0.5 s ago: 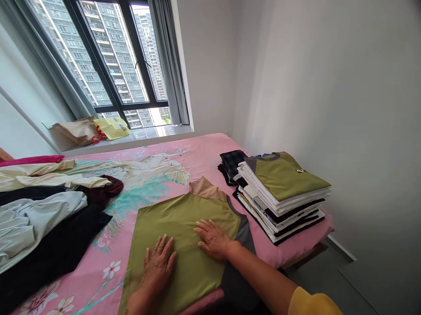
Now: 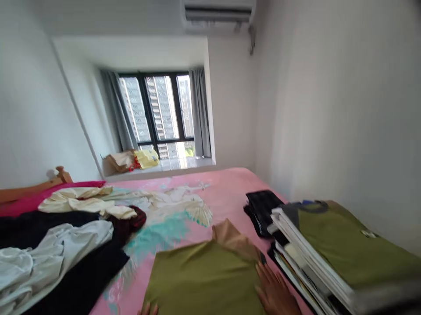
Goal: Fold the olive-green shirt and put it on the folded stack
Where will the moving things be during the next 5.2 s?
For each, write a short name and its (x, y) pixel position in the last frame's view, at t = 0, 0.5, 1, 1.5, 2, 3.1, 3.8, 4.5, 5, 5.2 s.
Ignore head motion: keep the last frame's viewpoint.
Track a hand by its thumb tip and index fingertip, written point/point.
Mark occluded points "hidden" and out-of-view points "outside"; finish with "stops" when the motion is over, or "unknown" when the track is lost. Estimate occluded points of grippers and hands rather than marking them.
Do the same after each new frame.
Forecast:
olive-green shirt with gray and tan sleeves: (205, 278) outside outside outside outside outside outside outside outside outside

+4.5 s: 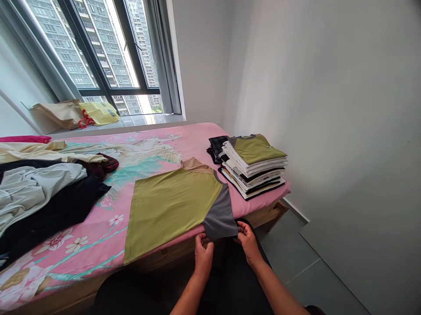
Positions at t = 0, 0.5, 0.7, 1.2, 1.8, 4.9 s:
olive-green shirt with gray and tan sleeves: (176, 207) (176, 206) (176, 206) (176, 205) (178, 205) (176, 190)
right hand: (237, 233)/(237, 222) (235, 220)/(229, 219) (231, 222)/(229, 222) (233, 220)/(229, 220) (229, 229)/(228, 226) (226, 192)/(222, 185)

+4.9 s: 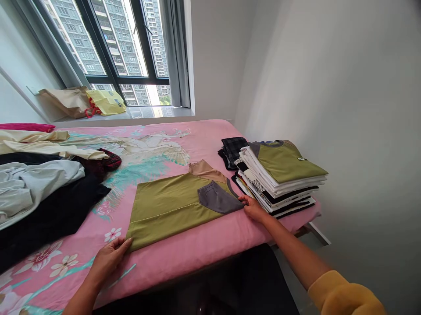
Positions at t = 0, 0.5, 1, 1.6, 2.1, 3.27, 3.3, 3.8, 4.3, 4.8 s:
olive-green shirt with gray and tan sleeves: (184, 203) (185, 206) (186, 227) (187, 231) (187, 232) (188, 232) (187, 231) (186, 232) (185, 228) (184, 227)
left hand: (134, 238)/(130, 246) (131, 243)/(130, 241) (122, 278)/(121, 272) (119, 284)/(117, 276) (119, 289)/(117, 281) (118, 291)/(117, 281) (117, 290)/(115, 280) (193, 265)/(203, 261) (210, 219)/(209, 217) (206, 218)/(206, 219)
right hand: (243, 209)/(238, 199) (239, 206)/(239, 203) (252, 232)/(251, 228) (247, 233)/(249, 230) (245, 234)/(251, 236) (245, 235)/(251, 238) (246, 235)/(251, 237) (250, 231)/(251, 232) (254, 231)/(253, 230) (255, 231)/(253, 230)

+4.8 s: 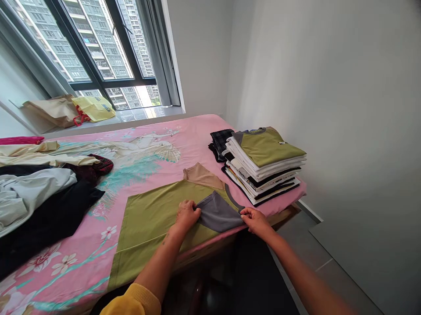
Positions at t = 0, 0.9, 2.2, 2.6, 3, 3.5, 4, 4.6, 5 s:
olive-green shirt with gray and tan sleeves: (175, 219) (175, 219) (174, 219) (180, 221) (176, 222) (177, 221) (178, 218) (175, 228) (179, 230)
left hand: (196, 208)/(196, 209) (206, 227)/(207, 214) (195, 229)/(192, 210) (136, 212)/(134, 203) (151, 208)/(152, 197) (139, 198)/(140, 193) (135, 200)/(139, 196) (117, 234)/(124, 232) (120, 244)/(126, 243)
right hand: (242, 216)/(241, 215) (221, 220)/(212, 218) (203, 218)/(210, 198) (203, 219)/(208, 201) (190, 218)/(188, 205) (195, 180)/(193, 175) unknown

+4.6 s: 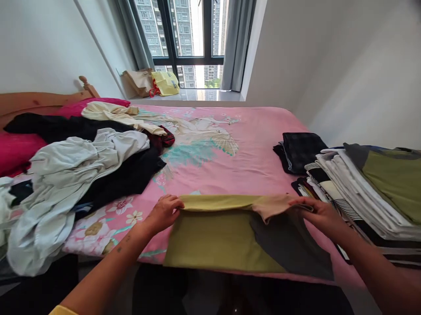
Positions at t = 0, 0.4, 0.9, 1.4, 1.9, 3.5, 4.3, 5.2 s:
olive-green shirt with gray and tan sleeves: (238, 234) (240, 238) (237, 236) (232, 236) (240, 235) (239, 226) (235, 227) (232, 226)
left hand: (177, 209)/(183, 209) (179, 221)/(183, 221) (180, 225)/(184, 226) (272, 253)/(261, 229) (262, 236)/(273, 235) (286, 226)/(289, 218) (287, 229)/(291, 229) (288, 235)/(296, 232)
right hand: (292, 208)/(288, 203) (296, 230)/(289, 223) (301, 245)/(290, 237) (302, 233)/(296, 230) (312, 247)/(307, 244) (300, 207)/(299, 199) (299, 198)/(295, 196) (302, 194)/(298, 193)

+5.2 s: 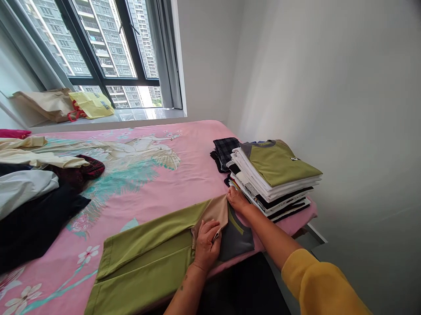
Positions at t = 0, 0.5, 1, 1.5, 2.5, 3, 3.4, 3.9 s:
olive-green shirt with gray and tan sleeves: (172, 249) (170, 252) (170, 254) (183, 254) (186, 249) (181, 248) (214, 231) (215, 226)
left hand: (219, 234)/(224, 228) (220, 240)/(225, 228) (183, 238)/(179, 222) (82, 277)/(83, 280) (105, 268)/(105, 284) (125, 256)/(124, 250) (221, 212)/(213, 201) (234, 212)/(222, 200)
right hand: (230, 192)/(229, 192) (210, 213)/(206, 206) (207, 215)/(215, 200) (205, 226)/(210, 210) (245, 306)/(240, 293) (254, 296)/(246, 288) (259, 284)/(250, 281) (258, 276)/(247, 276)

